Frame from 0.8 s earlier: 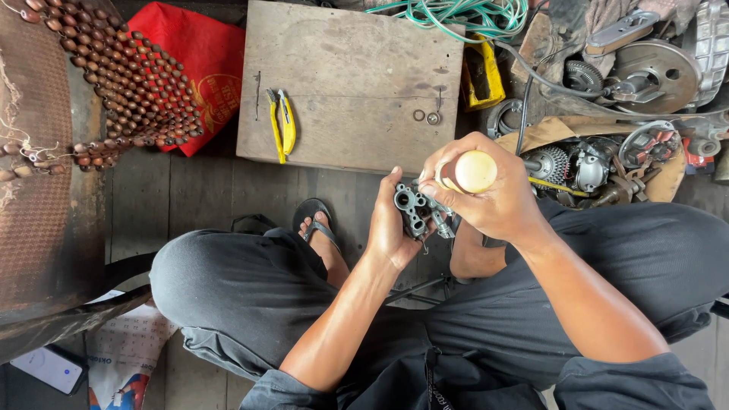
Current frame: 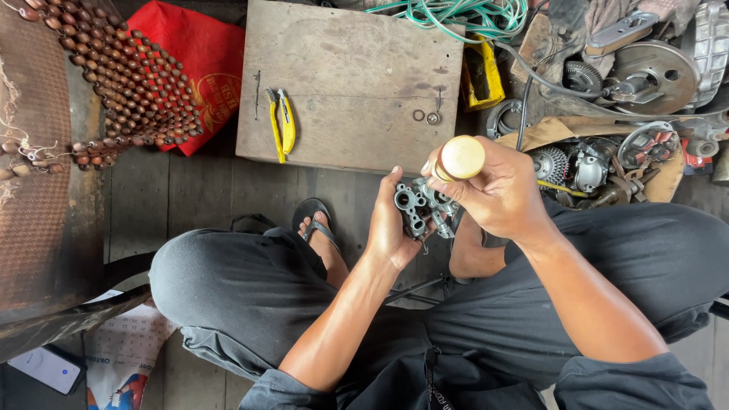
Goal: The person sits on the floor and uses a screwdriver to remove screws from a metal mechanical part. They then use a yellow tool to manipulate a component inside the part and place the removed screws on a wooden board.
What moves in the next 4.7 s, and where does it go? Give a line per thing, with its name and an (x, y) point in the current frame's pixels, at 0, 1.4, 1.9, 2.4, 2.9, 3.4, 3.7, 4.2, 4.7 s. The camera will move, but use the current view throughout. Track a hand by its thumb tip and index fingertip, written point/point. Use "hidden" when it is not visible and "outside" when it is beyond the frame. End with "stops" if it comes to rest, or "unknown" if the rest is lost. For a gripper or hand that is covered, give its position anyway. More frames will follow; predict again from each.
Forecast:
right hand: (427, 178)/(430, 164) (432, 179)/(427, 181) (420, 184)/(431, 177) (424, 188)/(425, 171) (427, 178)/(426, 171) (425, 183)/(435, 172) (426, 177)/(430, 172) (424, 182)/(435, 172) (427, 179)/(427, 171)

